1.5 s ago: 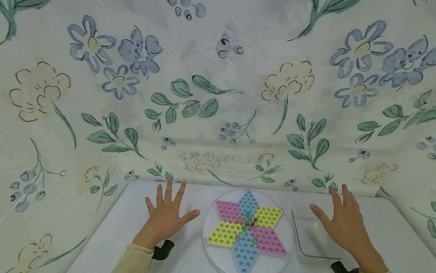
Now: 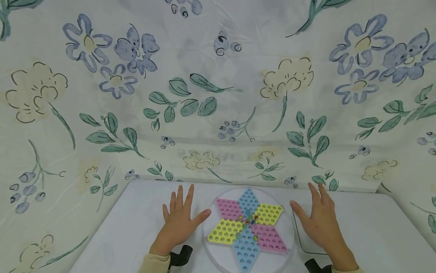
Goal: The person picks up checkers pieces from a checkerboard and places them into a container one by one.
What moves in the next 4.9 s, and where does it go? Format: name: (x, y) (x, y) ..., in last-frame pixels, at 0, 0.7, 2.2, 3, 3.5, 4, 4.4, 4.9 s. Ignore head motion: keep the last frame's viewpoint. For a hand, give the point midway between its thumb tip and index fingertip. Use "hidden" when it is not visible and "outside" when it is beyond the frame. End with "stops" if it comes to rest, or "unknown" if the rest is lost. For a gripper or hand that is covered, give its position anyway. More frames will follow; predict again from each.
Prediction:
left hand: (190, 195) (201, 204) (204, 223) (203, 226) stops
right hand: (288, 192) (266, 193) (246, 208) (247, 214) stops

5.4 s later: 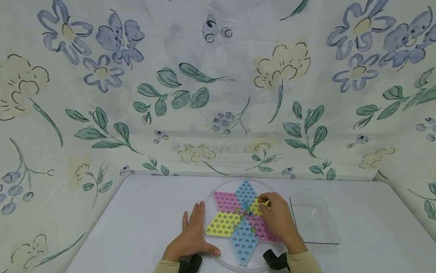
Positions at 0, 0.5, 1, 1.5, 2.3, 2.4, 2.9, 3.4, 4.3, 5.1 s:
red glass marble: (258, 201) (261, 197) (269, 194) (277, 193) (288, 192) (290, 192) (293, 194) (293, 197) stops
right hand: (247, 201) (251, 197) (257, 194) (264, 193) (276, 191) (278, 191) (280, 194) (281, 196) stops

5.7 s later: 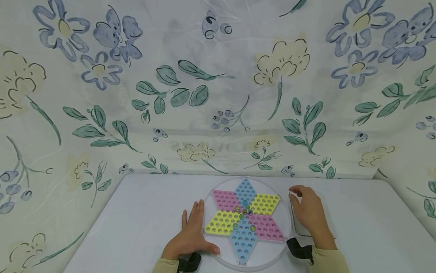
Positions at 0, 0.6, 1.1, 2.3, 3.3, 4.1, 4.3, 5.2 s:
red glass marble: (302, 203) (314, 208) stops
green glass marble: (242, 216) (242, 216) (242, 216) (242, 216) (242, 216) (242, 214) (244, 213) (252, 206)
right hand: (279, 191) (261, 191) (245, 200) (231, 216) (231, 215) (231, 213) (233, 212) (240, 204)

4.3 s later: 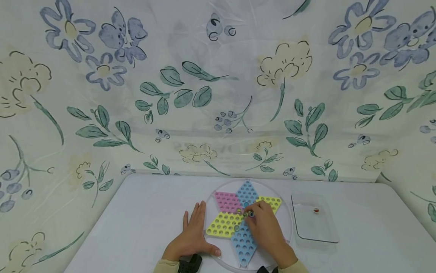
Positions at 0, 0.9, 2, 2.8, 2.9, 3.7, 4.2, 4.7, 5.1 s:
green glass marble: (245, 215) (254, 208) (271, 199) (282, 197) (283, 197) (293, 197) (296, 198) stops
right hand: (234, 214) (242, 206) (259, 197) (270, 195) (271, 195) (282, 195) (284, 197) stops

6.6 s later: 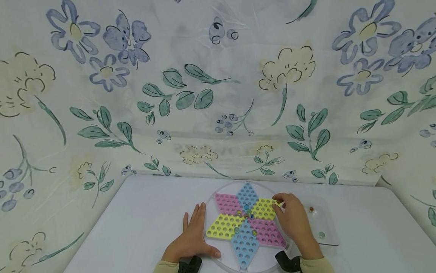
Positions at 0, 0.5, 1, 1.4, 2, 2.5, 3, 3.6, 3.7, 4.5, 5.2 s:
right hand: (261, 200) (251, 203) (241, 208) (233, 214) (225, 222) (224, 226) (224, 229) (224, 230) (224, 230) (224, 227) (228, 222)

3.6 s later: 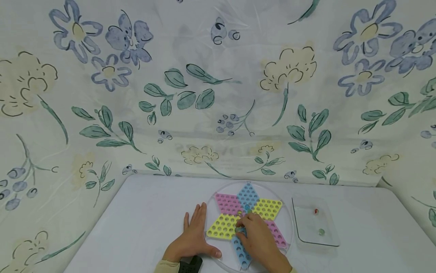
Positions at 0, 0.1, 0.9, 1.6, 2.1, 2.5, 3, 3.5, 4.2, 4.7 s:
green glass marble: (237, 229) (237, 229) (238, 228) (241, 223) (248, 217) (255, 211) (264, 207) (274, 202) (288, 199) (295, 200)
right hand: (225, 230) (225, 229) (225, 227) (228, 222) (236, 216) (243, 211) (251, 207) (261, 202) (276, 197) (281, 199)

